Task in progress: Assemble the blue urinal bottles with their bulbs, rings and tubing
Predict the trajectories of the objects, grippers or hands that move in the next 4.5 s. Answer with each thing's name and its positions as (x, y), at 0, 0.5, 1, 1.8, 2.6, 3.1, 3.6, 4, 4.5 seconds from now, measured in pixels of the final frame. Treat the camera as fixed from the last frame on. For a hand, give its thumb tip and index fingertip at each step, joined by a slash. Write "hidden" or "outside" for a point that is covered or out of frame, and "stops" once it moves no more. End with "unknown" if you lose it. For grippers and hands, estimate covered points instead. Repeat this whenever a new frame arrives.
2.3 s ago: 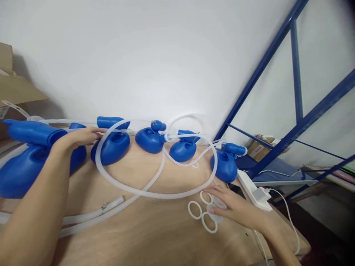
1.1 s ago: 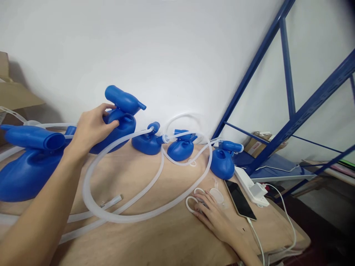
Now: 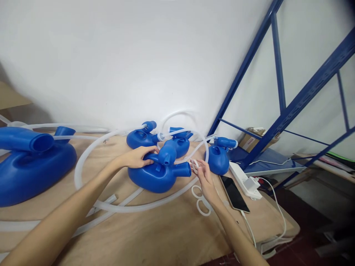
blue urinal bottle: (153, 176) (153, 178) (152, 177) (150, 170) (153, 170) (143, 168) stops
blue bulb with nozzle: (168, 153) (169, 154) (169, 154) (156, 143) (155, 138) (154, 135) (158, 130) (159, 139) (155, 138)
white plastic ring: (195, 165) (190, 170) (188, 168) (178, 147) (177, 141) (169, 138) hidden hidden hidden
white plastic ring: (197, 191) (197, 191) (197, 191) (197, 191) (190, 194) (185, 160) (181, 123) (181, 132) (175, 132)
left hand: (156, 163)/(160, 157) (161, 162)/(161, 157) (161, 161)/(158, 160) (153, 153)/(154, 134) (158, 144)/(158, 133) (152, 145)/(159, 139) (152, 143)/(145, 137) (156, 152)/(159, 130) (155, 151)/(159, 131)
right hand: (198, 168)/(194, 163) (187, 170)/(186, 162) (176, 170)/(182, 154) (197, 189)/(198, 181) (194, 200)/(191, 201) (186, 168)/(185, 168) (182, 122)/(177, 115) (183, 130)/(171, 120) (157, 143)/(167, 120)

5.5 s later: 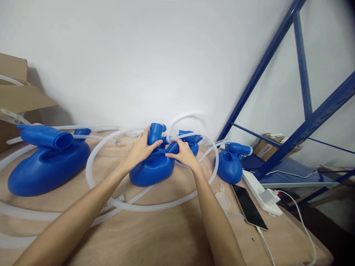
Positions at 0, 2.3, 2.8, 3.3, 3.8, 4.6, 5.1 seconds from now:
blue urinal bottle: (152, 170) (182, 176) (182, 176) (179, 177) (175, 178) stops
blue bulb with nozzle: (155, 134) (190, 153) (190, 152) (187, 153) (174, 152) stops
white plastic ring: (177, 145) hidden hidden (208, 157) (205, 157) (199, 157) (199, 157)
white plastic ring: hidden (179, 145) (178, 145) (176, 145) (174, 145) (167, 143) (167, 143)
translucent tubing with connector cap: (64, 127) hidden hidden hidden (174, 123) (164, 128) (158, 126)
right hand: (165, 154)/(170, 141) (202, 158)/(200, 152) (201, 159)/(199, 152) (203, 160)/(200, 150) (202, 157)/(199, 143) (209, 141)/(208, 134) (214, 148)/(214, 146)

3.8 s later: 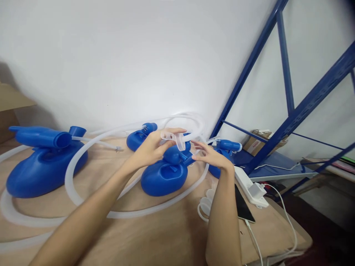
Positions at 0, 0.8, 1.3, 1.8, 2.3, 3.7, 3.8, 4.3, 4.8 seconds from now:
white plastic ring: (164, 144) (154, 143) stops
translucent tubing with connector cap: (158, 122) (149, 127) (146, 125) (132, 130) (129, 132) (124, 134) (123, 133) stops
right hand: (192, 156)/(190, 142) (198, 140)/(198, 133) (204, 146)/(205, 144) (186, 152)/(184, 152) (180, 163)/(184, 148) (180, 160)/(183, 147) (180, 160)/(183, 145) (179, 157)/(174, 158) (178, 159)/(175, 158)

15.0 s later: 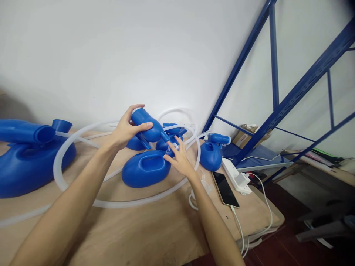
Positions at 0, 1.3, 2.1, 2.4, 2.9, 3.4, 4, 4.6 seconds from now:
blue bulb with nozzle: (148, 126) (150, 154) (160, 147) (174, 131) (168, 128) (169, 129) (169, 143) (182, 154)
white plastic ring: (135, 112) (160, 136) hidden hidden (198, 127) (200, 133) (198, 153) (221, 161)
translucent lid with strap: hidden (191, 151) (178, 134) (185, 132) (199, 128) (202, 135) (200, 153) (224, 161)
left hand: (154, 125)/(144, 107) (162, 149)/(162, 130) (164, 139)/(159, 113) (171, 150)/(172, 119) (175, 139)/(153, 120) (172, 129)/(154, 125) (164, 156)/(160, 126) (188, 177)/(170, 134)
right hand: (165, 155)/(167, 141) (190, 144)/(195, 146) (169, 126)/(170, 127) (196, 113)/(192, 115) (183, 138)/(192, 115) (177, 134)/(188, 120) (227, 116)/(196, 100) (242, 141)/(206, 109)

